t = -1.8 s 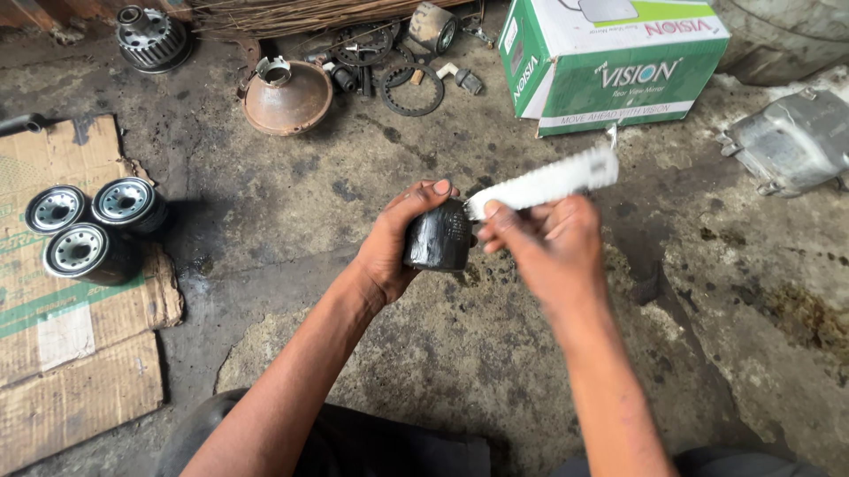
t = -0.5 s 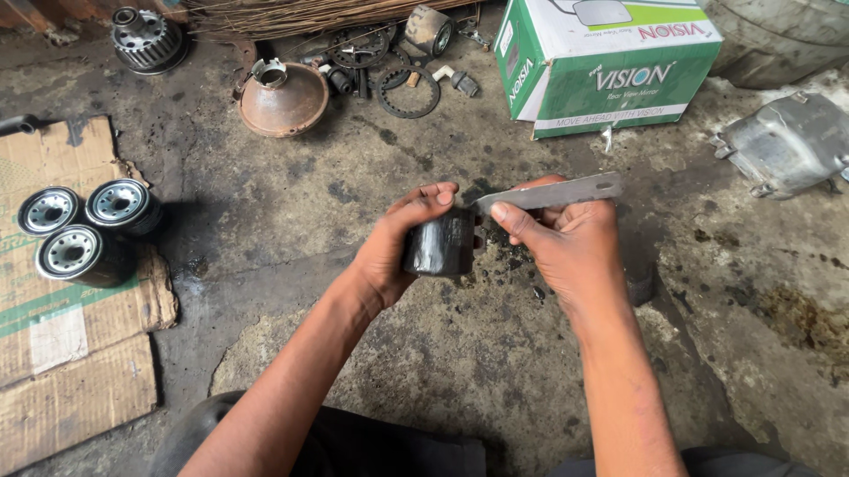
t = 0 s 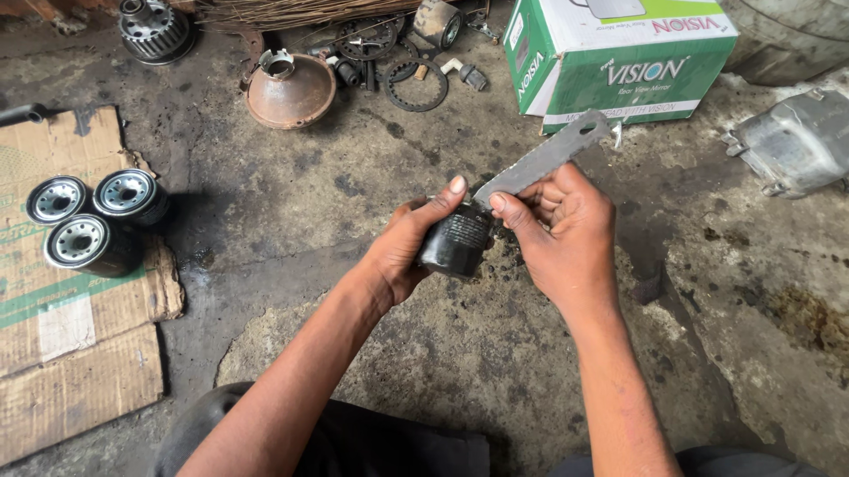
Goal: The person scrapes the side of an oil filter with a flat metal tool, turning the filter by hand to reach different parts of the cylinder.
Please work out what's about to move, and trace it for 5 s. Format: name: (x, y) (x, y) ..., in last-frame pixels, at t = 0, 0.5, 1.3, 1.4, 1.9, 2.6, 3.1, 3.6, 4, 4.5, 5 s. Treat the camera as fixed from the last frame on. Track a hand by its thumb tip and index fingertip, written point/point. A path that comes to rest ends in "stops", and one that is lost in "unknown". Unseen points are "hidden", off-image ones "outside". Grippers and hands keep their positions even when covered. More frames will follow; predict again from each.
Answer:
black oil filter: (456, 240) (445, 242) (441, 237) (434, 222) (445, 232) (434, 221) (436, 222) (444, 233) stops
flat metal saw blade: (541, 160) (480, 197) (473, 222) (475, 202) (533, 168) (500, 208) (542, 183) (528, 203) (535, 204) (538, 205) (531, 191)
left hand: (455, 186)/(465, 208) (451, 196)/(449, 192) (449, 182)/(447, 187) (430, 172)/(440, 189) (452, 192)/(443, 186) (425, 167)/(445, 184) (424, 174)/(441, 175) (437, 180)/(451, 184) (434, 179)/(448, 188) (427, 179)/(443, 185) (421, 167)/(439, 185)
right hand: (493, 199)/(507, 182) (459, 237)/(456, 217) (459, 257)/(454, 242) (451, 253)/(446, 239) (484, 215)/(481, 201) (468, 238)/(468, 226) (488, 203)/(486, 200) (479, 215)/(483, 210) (481, 213)/(489, 209) (477, 217)/(491, 212) (475, 212)/(481, 206)

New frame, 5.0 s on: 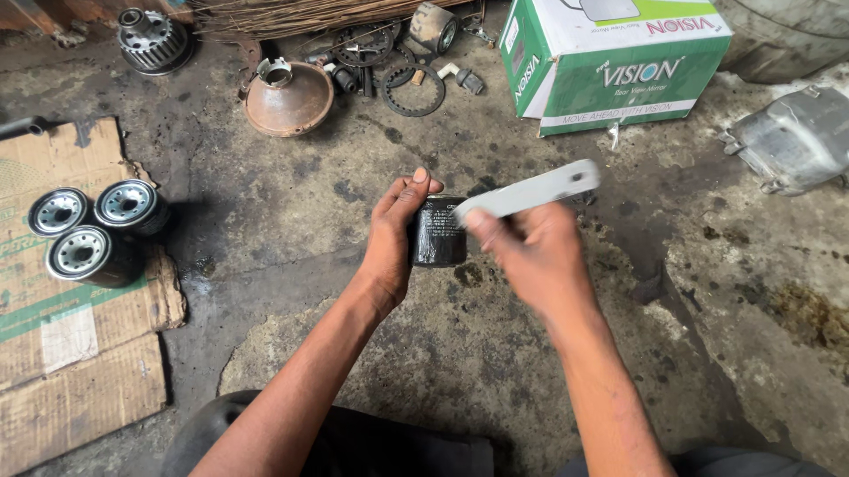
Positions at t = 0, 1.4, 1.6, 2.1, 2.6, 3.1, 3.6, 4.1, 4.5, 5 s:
flat metal saw blade: (527, 193) (522, 200) (536, 196) (499, 203) (513, 202) (533, 193) (503, 197) (519, 199) (537, 182) (506, 212)
left hand: (418, 172)/(436, 190) (417, 174)/(423, 186) (420, 182)/(426, 190) (422, 174)/(427, 192) (423, 173)/(430, 191) (433, 178)/(432, 185) (428, 186)/(454, 199) (456, 215)/(458, 205) (449, 195)/(467, 202) (436, 189)/(460, 200)
right hand: (472, 216)/(478, 210) (460, 214)/(465, 213) (469, 214)/(471, 217) (451, 221)/(451, 220) (462, 217)/(465, 219) (474, 209)/(477, 203) (466, 228)/(469, 224) (478, 242)/(477, 233) (483, 234)/(485, 229) (469, 265)/(468, 251)

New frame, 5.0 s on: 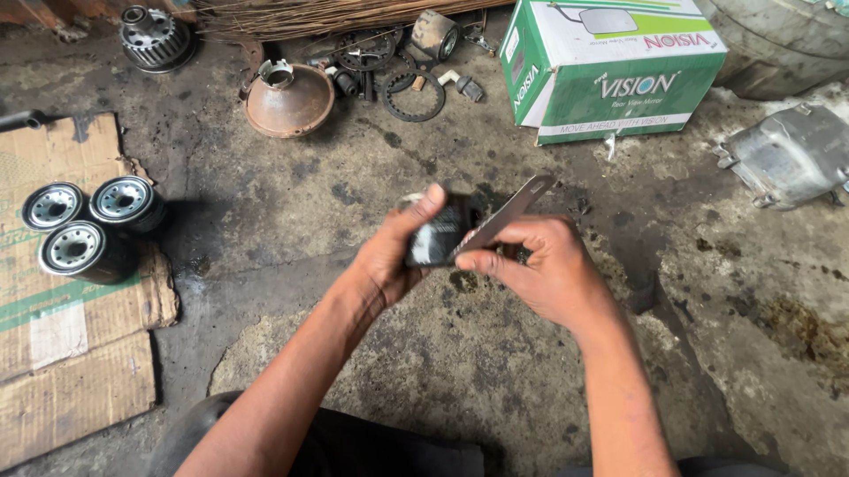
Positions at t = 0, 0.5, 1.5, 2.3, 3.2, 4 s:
flat metal saw blade: (503, 217) (529, 199) (519, 214) (500, 227) (512, 204) (511, 199)
left hand: (434, 193)/(458, 205) (447, 200)/(467, 210) (418, 183)/(446, 190) (447, 202)/(428, 213) (458, 204)/(417, 210) (437, 189)/(451, 207)
right hand: (465, 269)/(464, 255) (477, 235)/(476, 231) (471, 236)/(471, 222) (472, 248)/(474, 253) (469, 247)/(475, 254) (472, 246)/(471, 235)

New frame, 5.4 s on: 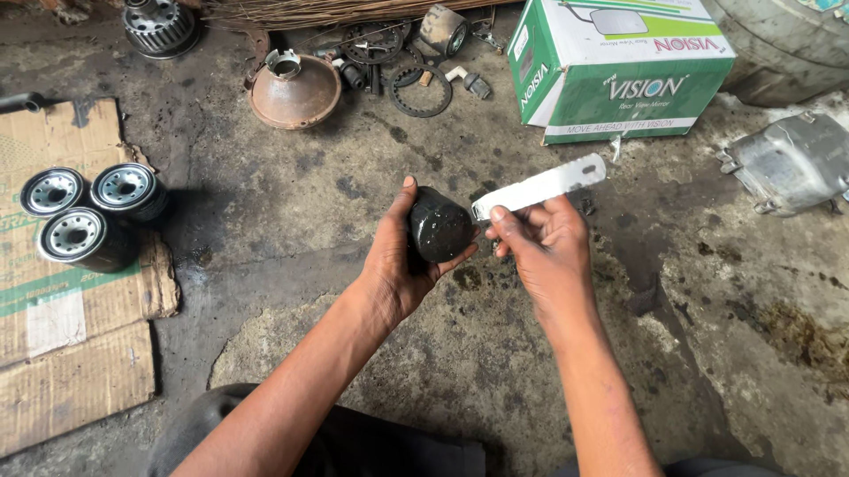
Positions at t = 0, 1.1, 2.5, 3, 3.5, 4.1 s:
flat metal saw blade: (539, 188) (496, 197) (465, 236) (477, 218) (502, 197) (494, 211)
left hand: (407, 180)/(446, 204) (411, 176)/(444, 206) (426, 177)/(448, 206) stops
right hand: (498, 210)/(500, 205) (471, 213)/(471, 209) (469, 248)/(468, 235) (474, 236)/(475, 224) (487, 225)/(486, 216) (487, 226)/(488, 220)

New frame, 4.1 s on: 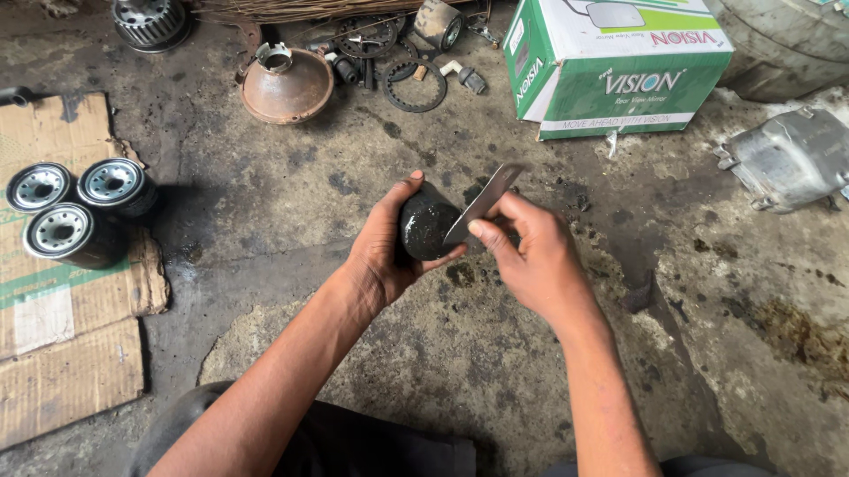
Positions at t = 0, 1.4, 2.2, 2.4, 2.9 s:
black oil filter: (428, 224) (450, 220) stops
flat metal saw blade: (483, 204) (546, 170) (545, 153) (541, 188) (530, 204)
left hand: (414, 171)/(433, 194) (476, 255)/(440, 167) (481, 224)/(434, 191) (445, 185)/(426, 204) (430, 176)/(451, 202)
right hand: (475, 220)/(476, 213) (519, 190)/(522, 185) (512, 191)/(516, 187) (505, 196)/(510, 188) (492, 204)/(498, 204)

